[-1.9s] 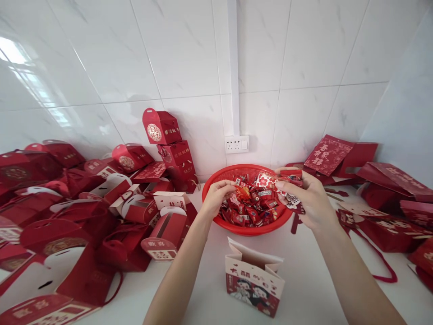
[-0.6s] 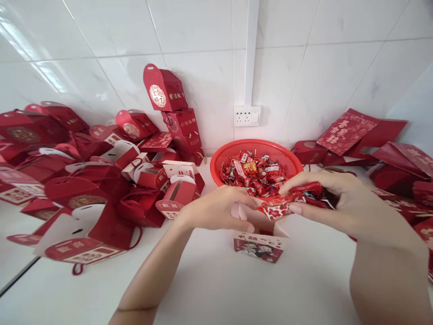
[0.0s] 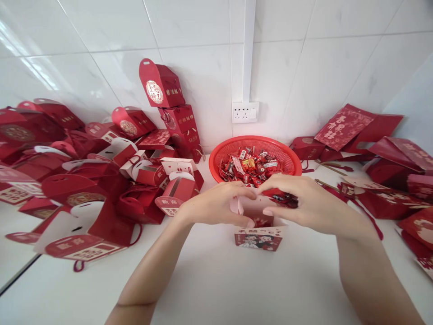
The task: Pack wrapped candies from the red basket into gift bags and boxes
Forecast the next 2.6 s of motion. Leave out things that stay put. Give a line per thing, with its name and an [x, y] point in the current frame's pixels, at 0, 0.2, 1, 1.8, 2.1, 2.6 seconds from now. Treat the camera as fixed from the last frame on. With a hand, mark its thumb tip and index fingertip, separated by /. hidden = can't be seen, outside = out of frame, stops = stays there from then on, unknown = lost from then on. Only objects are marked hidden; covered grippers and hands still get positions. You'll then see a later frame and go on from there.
bride-and-groom gift bag: [258, 231] [258, 230] [259, 232] [256, 199] stops
handful of wrapped candies: [279, 198] [282, 179] hidden hidden hidden hidden
left hand: [255, 226]/[262, 201] [256, 226]/[261, 202] [255, 225]/[261, 201] [239, 179]/[249, 172] [237, 171]/[243, 153] [236, 171]/[238, 160]
right hand: [265, 204]/[259, 200] [263, 180]/[267, 187] [261, 196]/[251, 194] [278, 178]/[271, 152] [270, 174]/[258, 155] [271, 176]/[263, 166]

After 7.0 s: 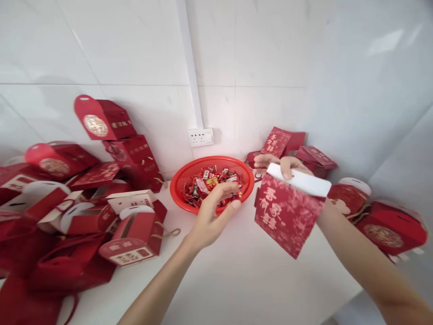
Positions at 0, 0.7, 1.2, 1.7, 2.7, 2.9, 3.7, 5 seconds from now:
red floral gift bag: [288, 210] [230, 259] [216, 248] stops
left hand: [238, 201]/[239, 189] [228, 218]/[230, 221] [203, 195]/[207, 201] [212, 211]/[214, 204] [210, 177]/[209, 172] [208, 178]/[209, 174] [210, 181]/[210, 177] [222, 165]/[220, 165]
right hand: [294, 171]/[292, 183] [235, 186]/[234, 188] [230, 199]/[224, 183] [236, 200]/[226, 194] [225, 187]/[222, 186] [224, 178]/[223, 178] [233, 179]/[228, 176] [229, 168]/[230, 164]

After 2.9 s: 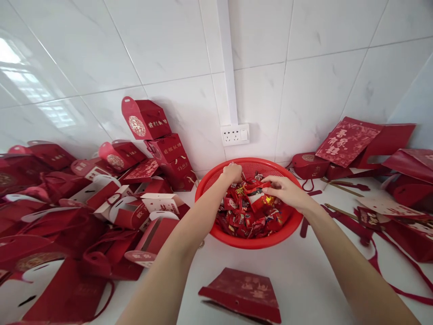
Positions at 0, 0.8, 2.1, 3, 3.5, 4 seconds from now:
handful of wrapped candies: hidden hidden [268, 176] [276, 167] stops
left hand: [240, 182]/[242, 176] [242, 185]/[242, 180] [259, 170]/[256, 170] [246, 185]/[252, 183] [247, 192]/[255, 181] unknown
right hand: [261, 189]/[259, 187] [273, 191]/[265, 187] [267, 177]/[269, 171] [274, 171]/[274, 167] [272, 168]/[272, 165] [273, 165]/[271, 165]

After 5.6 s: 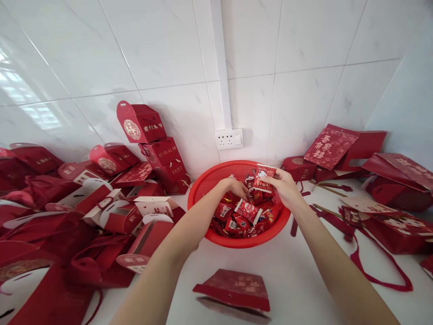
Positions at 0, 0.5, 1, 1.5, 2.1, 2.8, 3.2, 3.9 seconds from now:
handful of wrapped candies: [264, 179] [267, 177] [268, 176] [270, 174] [264, 178] [270, 174] [263, 172] [246, 212]
right hand: [259, 177]/[260, 173] [261, 175]/[263, 171] [262, 174]/[264, 168] [265, 173]/[265, 168] [261, 174]/[261, 171] [270, 169]/[270, 167] [270, 171]/[266, 165] [249, 209]/[251, 188]

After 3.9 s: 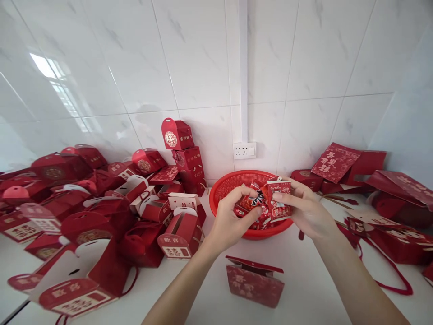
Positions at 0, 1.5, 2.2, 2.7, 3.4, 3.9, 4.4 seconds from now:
red floral gift bag: [254, 283] [264, 253] [265, 257] [265, 257] [265, 258] [265, 258] [265, 262]
handful of wrapped candies: [267, 200] [294, 192] [274, 218] [277, 217] [272, 220] [276, 217] [262, 237]
left hand: [261, 207]/[257, 199] [251, 230]/[262, 237] [259, 251]/[260, 238] [257, 252]/[266, 231] [258, 253]/[262, 233] [257, 254]/[267, 228] [258, 253]/[258, 239]
right hand: [271, 195]/[270, 184] [296, 184]/[300, 176] [270, 225]/[265, 219] [272, 220]/[263, 209] [270, 225]/[261, 221] [272, 223]/[263, 224] [265, 239]/[252, 233]

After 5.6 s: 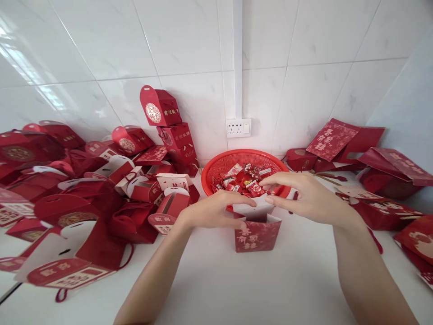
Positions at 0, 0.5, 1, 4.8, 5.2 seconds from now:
red floral gift bag: [257, 229] [249, 210] [251, 215] hidden hidden
left hand: [246, 225]/[259, 207] [236, 184]/[235, 161] [242, 189]/[244, 176] [247, 187]/[244, 179] [272, 198]/[270, 201]
right hand: [267, 195]/[258, 190] [260, 185]/[252, 175] [260, 181]/[255, 187] outside [401, 137]/[397, 135]

